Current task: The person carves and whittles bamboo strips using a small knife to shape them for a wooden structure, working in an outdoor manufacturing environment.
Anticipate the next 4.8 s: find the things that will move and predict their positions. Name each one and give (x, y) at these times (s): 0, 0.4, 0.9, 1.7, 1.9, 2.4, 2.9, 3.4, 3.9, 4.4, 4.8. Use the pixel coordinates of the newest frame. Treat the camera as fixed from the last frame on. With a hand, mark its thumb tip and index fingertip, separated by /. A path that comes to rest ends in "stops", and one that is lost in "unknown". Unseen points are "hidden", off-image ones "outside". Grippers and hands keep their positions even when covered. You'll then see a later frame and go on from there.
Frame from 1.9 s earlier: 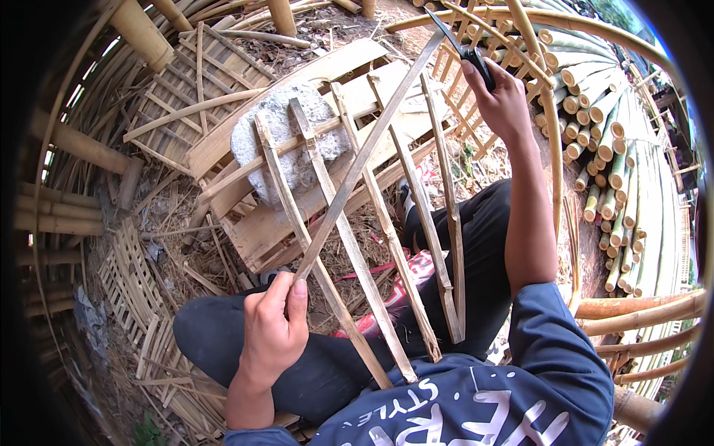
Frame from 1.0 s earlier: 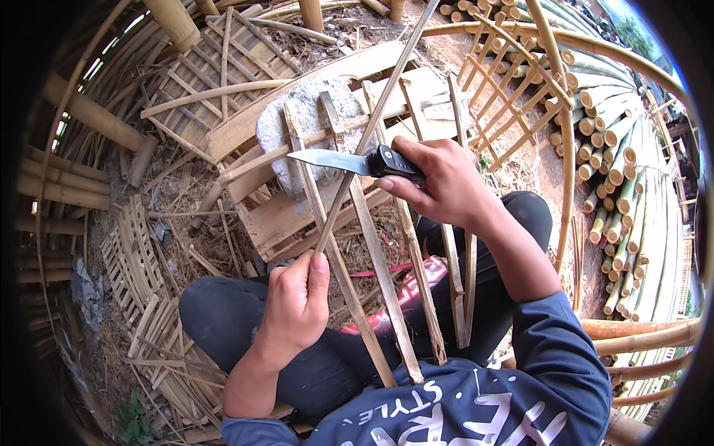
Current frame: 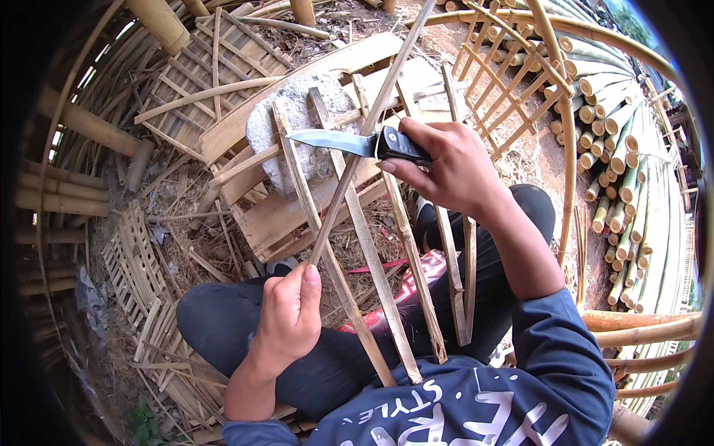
long thin bamboo strip: (370, 123) (382, 163) (369, 135) (360, 116) (357, 120) (375, 137) (366, 128) (414, 148) (343, 123) (349, 122) (367, 144)
black folding knife-hammer multitool: (393, 145) (476, 68) (531, 70) (374, 155) (375, 153) (429, 105) (396, 133) (516, 63) (377, 155) (375, 160) (473, 71)
left hand: (317, 269)/(315, 288) (327, 280)/(317, 303) (313, 272)/(305, 298) (311, 257)/(308, 281) (303, 258)/(306, 288) (315, 269)/(312, 298) (306, 265)/(306, 290) (318, 287)/(308, 305) (302, 249)/(291, 271) (302, 249)/(289, 271) (308, 270)/(295, 286)
right hand: (380, 159)/(416, 148) (462, 71)/(471, 80) (521, 65)/(524, 82) (365, 179)/(400, 162) (365, 175)/(399, 153) (415, 122)/(438, 128) (383, 155)/(419, 139) (506, 61)/(509, 82) (368, 176)/(400, 162) (363, 185)/(399, 159) (458, 74)/(470, 82)

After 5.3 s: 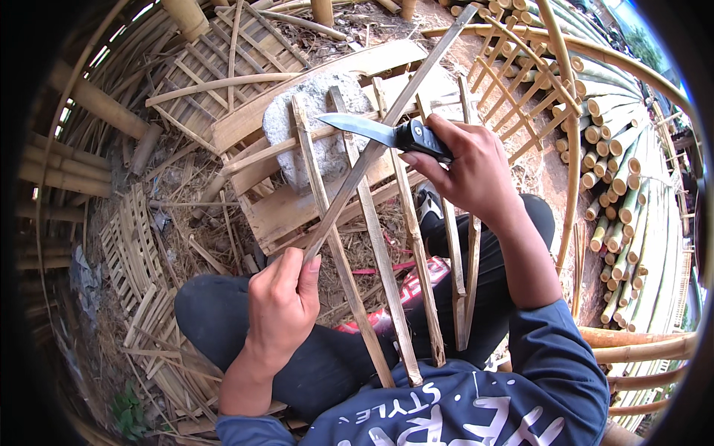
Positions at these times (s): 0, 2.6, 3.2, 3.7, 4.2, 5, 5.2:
long thin bamboo strip: (383, 133) (387, 165) (386, 172) (387, 167) (421, 189) (395, 70) (389, 87)
black folding knife-hammer multitool: (415, 136) (527, 107) (517, 105) (520, 106) (537, 122) (524, 123) (522, 120)
right hand: (401, 159)/(431, 139) (517, 80)/(504, 83) (509, 79)/(500, 81) (516, 80)/(509, 82) (540, 98)/(531, 97) (525, 92)/(520, 92) (523, 89)/(516, 90)

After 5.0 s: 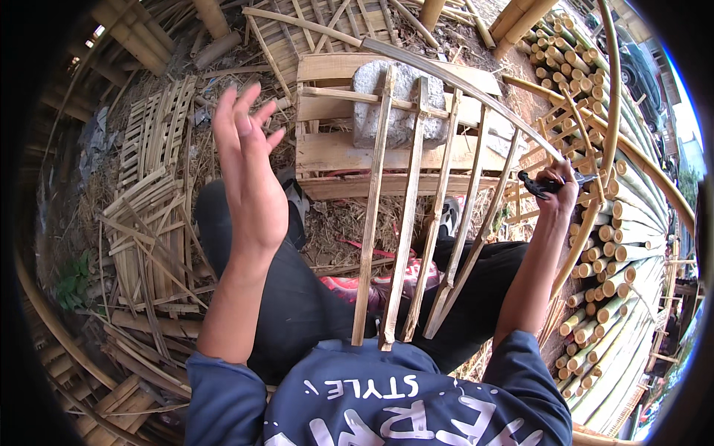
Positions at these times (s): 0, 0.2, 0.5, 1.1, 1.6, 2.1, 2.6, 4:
long thin bamboo strip: (474, 91) (463, 102) (449, 132) (462, 192) (462, 155) (475, 155) (478, 170) (402, 179)
black folding knife-hammer multitool: (554, 183) (554, 180) (561, 181) (537, 166) (542, 153) (529, 153) (546, 158) (485, 158)
left hand: (236, 116)/(239, 85) (258, 6)/outside (362, 102)/(339, 74) (436, 212)/(425, 195) (413, 198)/(411, 208) (405, 204)/(397, 203) (407, 223)/(400, 221) (343, 221)/(352, 199)
right hand: (566, 159)/(562, 158) (566, 156)/(560, 154) (569, 155)/(557, 149) (531, 144)/(526, 144) (529, 140)/(518, 139) (519, 151)/(526, 150) (534, 149)/(540, 156) (486, 164)/(494, 162)

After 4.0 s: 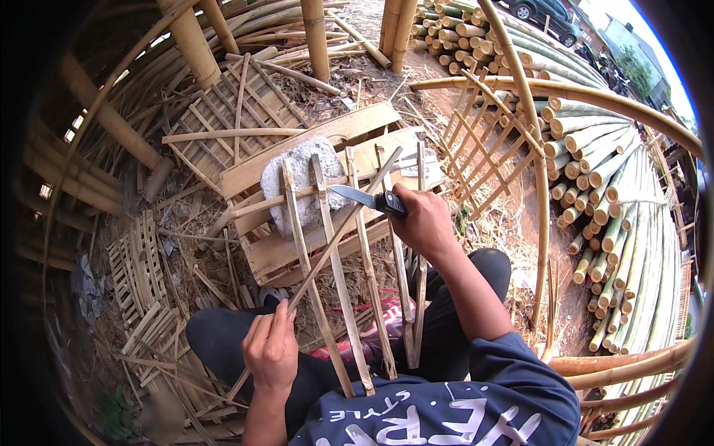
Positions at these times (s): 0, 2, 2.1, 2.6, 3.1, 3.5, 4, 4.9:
long thin bamboo strip: (318, 265) (244, 239) (235, 233) (222, 168) (208, 204) (336, 233) (343, 279) (323, 299)
black folding knife-hammer multitool: (388, 204) (433, 186) (431, 184) (413, 193) (435, 176) (408, 199) (379, 225) (381, 228)
left hand: (290, 315)/(285, 299) (249, 250)/(241, 236) (251, 238)/(242, 223) (289, 228)/(281, 199) (238, 229)/(264, 230) (314, 302)/(313, 324) (325, 325)/(324, 337) (315, 332)/(329, 350)
right hand: (391, 208)/(397, 202) (409, 197)/(410, 196) (408, 195)/(407, 192) (392, 200)/(388, 194) (417, 171)/(410, 178) (391, 201)/(405, 200) (383, 228)/(389, 218) (381, 234)/(383, 221)

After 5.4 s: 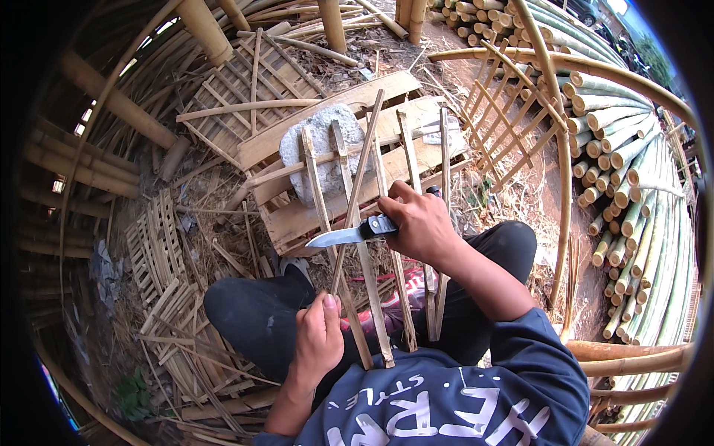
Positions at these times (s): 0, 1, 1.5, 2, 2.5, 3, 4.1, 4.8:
long thin bamboo strip: (340, 254) (287, 274) (303, 283) (304, 271) (300, 264) stops
black folding knife-hammer multitool: (379, 225) (493, 143) (479, 146) (462, 150) (458, 153) (397, 208) (430, 279) (429, 283)
left hand: (331, 294)/(337, 314) (295, 302)/(304, 311) (325, 309)/(312, 300) (313, 288)/(300, 274) (283, 280)/(265, 265) (360, 284)/(372, 250) (400, 305)/(409, 315) (396, 312)/(414, 309)
right hand: (389, 230)/(386, 210) (496, 118)/(480, 127) (482, 120)/(463, 130) (461, 125)/(445, 137) (463, 123)/(435, 132) (423, 165)/(357, 159) (508, 218)/(424, 288) (507, 222)/(410, 278)

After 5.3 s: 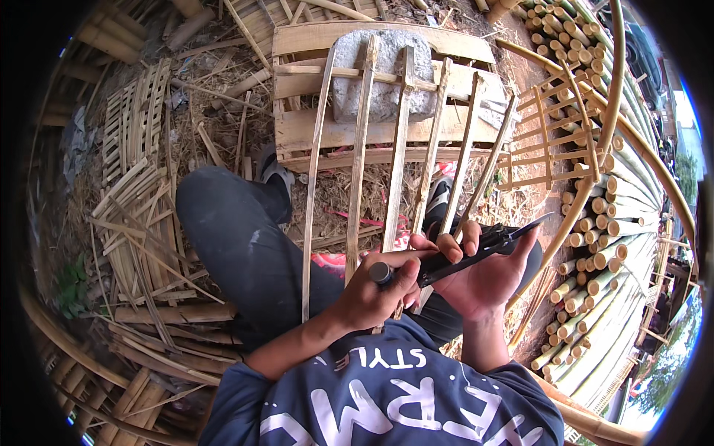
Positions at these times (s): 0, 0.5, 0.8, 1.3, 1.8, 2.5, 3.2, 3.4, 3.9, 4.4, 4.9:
black folding knife-hammer multitool: (460, 254) (452, 277) (456, 280) (453, 288) (444, 283) (449, 289) (447, 286) (441, 280) (503, 216) (551, 171) (548, 163)
left hand: (423, 270)/(438, 255) (437, 304)/(442, 273) (435, 310)/(443, 281) (439, 313)/(443, 289) (440, 306)/(440, 280) (442, 312)/(444, 288) (440, 317)/(441, 289) (438, 315)/(438, 277) (309, 180)/(295, 158) (309, 114)/(289, 99) (332, 106)/(330, 114)
right hand: (535, 225)/(470, 243) (538, 241)/(484, 280) (543, 245)/(484, 280) (533, 248)/(439, 235) (516, 247)/(432, 234) (500, 257)/(437, 236) (491, 272)/(447, 235) (500, 247)/(446, 228) (540, 221)/(513, 201) (563, 196)/(557, 176) (564, 187)/(555, 166)

